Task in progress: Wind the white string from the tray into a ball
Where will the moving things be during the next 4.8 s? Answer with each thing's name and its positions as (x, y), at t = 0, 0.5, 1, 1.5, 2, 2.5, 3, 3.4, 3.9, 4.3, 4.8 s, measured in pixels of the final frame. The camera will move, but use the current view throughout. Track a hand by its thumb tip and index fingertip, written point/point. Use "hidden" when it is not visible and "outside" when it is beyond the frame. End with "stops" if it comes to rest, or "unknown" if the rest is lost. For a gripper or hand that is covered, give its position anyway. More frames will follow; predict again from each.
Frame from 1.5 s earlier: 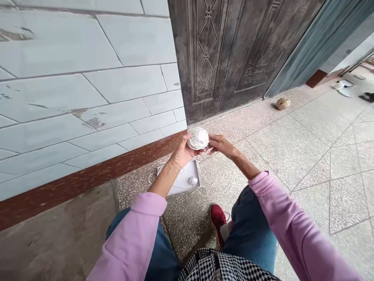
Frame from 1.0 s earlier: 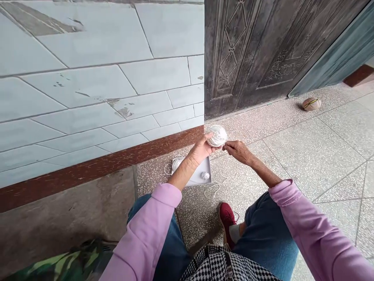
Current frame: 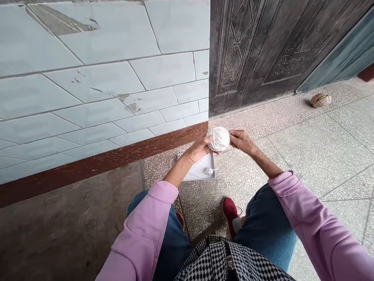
large ball of white string: (219, 139) (161, 112) (114, 118) (153, 121) (204, 137) (196, 136) (189, 163) (175, 161) (50, 143) (104, 138) (159, 131)
left hand: (215, 136)/(221, 130) (152, 105)/(160, 103) (104, 106)/(114, 107) (152, 114)/(157, 112) (204, 137)/(207, 131) (198, 134)/(194, 131) (187, 162)/(193, 156) (174, 170)/(177, 150) (10, 146)/(57, 131) (77, 140)/(104, 129) (147, 130)/(160, 125)
right hand: (223, 135)/(229, 143) (232, 141)/(235, 144) (258, 140)/(264, 143) (260, 143)/(264, 145) (209, 143)/(210, 145) (207, 153)/(208, 157) (181, 158)/(195, 154) (175, 147)/(187, 147) (196, 144)/(204, 145) (220, 141)/(226, 142) (171, 145)/(171, 141)

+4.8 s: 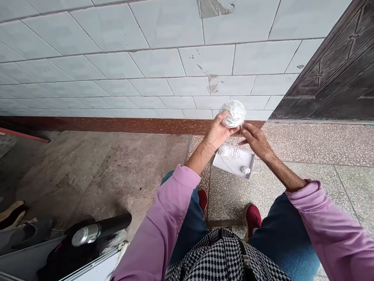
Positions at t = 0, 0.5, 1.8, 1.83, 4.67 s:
large ball of white string: (233, 114) (217, 110) (185, 112) (193, 111) (210, 111)
left hand: (228, 109)/(232, 109) (210, 103)/(215, 102) (177, 105)/(182, 104) (184, 105)/(189, 104) (203, 107)/(208, 104)
right hand: (238, 129)/(234, 126) (247, 134)/(249, 140) unknown

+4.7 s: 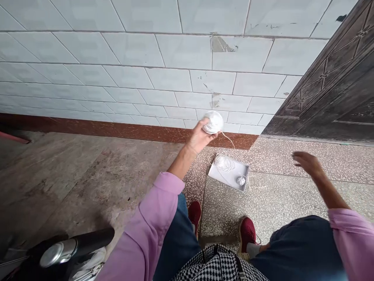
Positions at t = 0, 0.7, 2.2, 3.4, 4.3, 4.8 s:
large ball of white string: (213, 123) (243, 128) (260, 155) (222, 115) (170, 114) (164, 119)
left hand: (208, 119)/(211, 116) (239, 126)/(242, 123) (264, 158)/(262, 147) (215, 111)/(222, 106) (159, 112)/(164, 113) (156, 116)/(161, 117)
right hand: (281, 150)/(281, 151) (255, 148)/(256, 155) (266, 140)/(271, 150) (267, 150)/(268, 157) (312, 158)/(319, 170) (322, 160)/(337, 176)

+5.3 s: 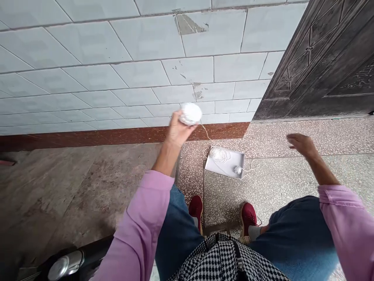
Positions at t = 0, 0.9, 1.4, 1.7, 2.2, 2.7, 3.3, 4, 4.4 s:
large ball of white string: (191, 114) (235, 124) (164, 109) (162, 108) (237, 127) (231, 128) (251, 141) (237, 133) (244, 129)
left hand: (183, 108)/(184, 107) (228, 116)/(231, 115) (154, 107)/(162, 107) (149, 107)/(158, 107) (231, 119)/(235, 116) (237, 129)/(232, 121) (259, 140)/(254, 133) (243, 136)/(238, 127) (238, 126)/(246, 121)
right hand: (277, 134)/(279, 135) (232, 133)/(232, 123) (273, 143)/(275, 147) (293, 150)/(300, 154) (242, 135)/(240, 128) (244, 132)/(246, 139) (252, 126)/(256, 133) (245, 135)/(250, 142) (249, 131)/(254, 139)

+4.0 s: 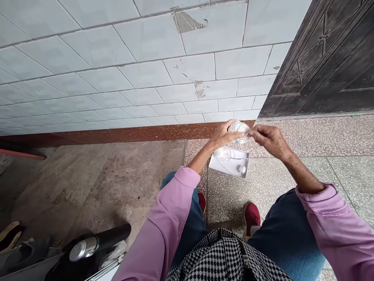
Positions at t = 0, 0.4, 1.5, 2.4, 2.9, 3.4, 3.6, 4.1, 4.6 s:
large ball of white string: (239, 132) (245, 128) (152, 111) (150, 120) (227, 116) (231, 122) (239, 136) (249, 127) (250, 139)
left hand: (245, 135)/(241, 126) (238, 125)/(249, 119) (143, 107)/(148, 107) (142, 116)/(147, 117) (219, 110)/(224, 108) (236, 124)/(231, 116) (244, 142)/(242, 128) (250, 131)/(250, 121) (254, 141)/(253, 133)

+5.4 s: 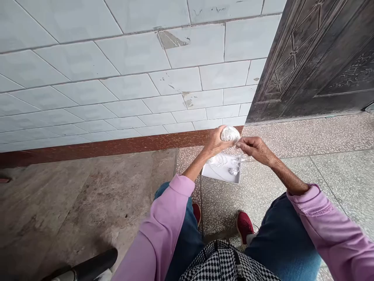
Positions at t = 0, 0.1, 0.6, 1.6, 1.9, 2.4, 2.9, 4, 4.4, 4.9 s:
large ball of white string: (230, 136) (232, 141) (224, 127) (212, 123) (218, 121) (200, 115) (131, 118) (217, 134) (231, 139) (220, 135)
left hand: (236, 144)/(229, 129) (237, 146)/(234, 134) (214, 126)/(226, 119) (204, 123)/(210, 112) (207, 118)/(214, 113) (191, 113)/(197, 108) (122, 119)/(128, 117) (224, 137)/(215, 124) (225, 137)/(233, 132) (224, 143)/(220, 128)
right hand: (235, 144)/(242, 152) (240, 139)/(248, 147) (242, 141)/(245, 147) (243, 132)/(239, 132) (219, 132)/(218, 132) (234, 136)/(239, 142) (292, 151)/(294, 157) (226, 137)/(227, 145) (234, 129)/(239, 139) (227, 141)/(230, 149)

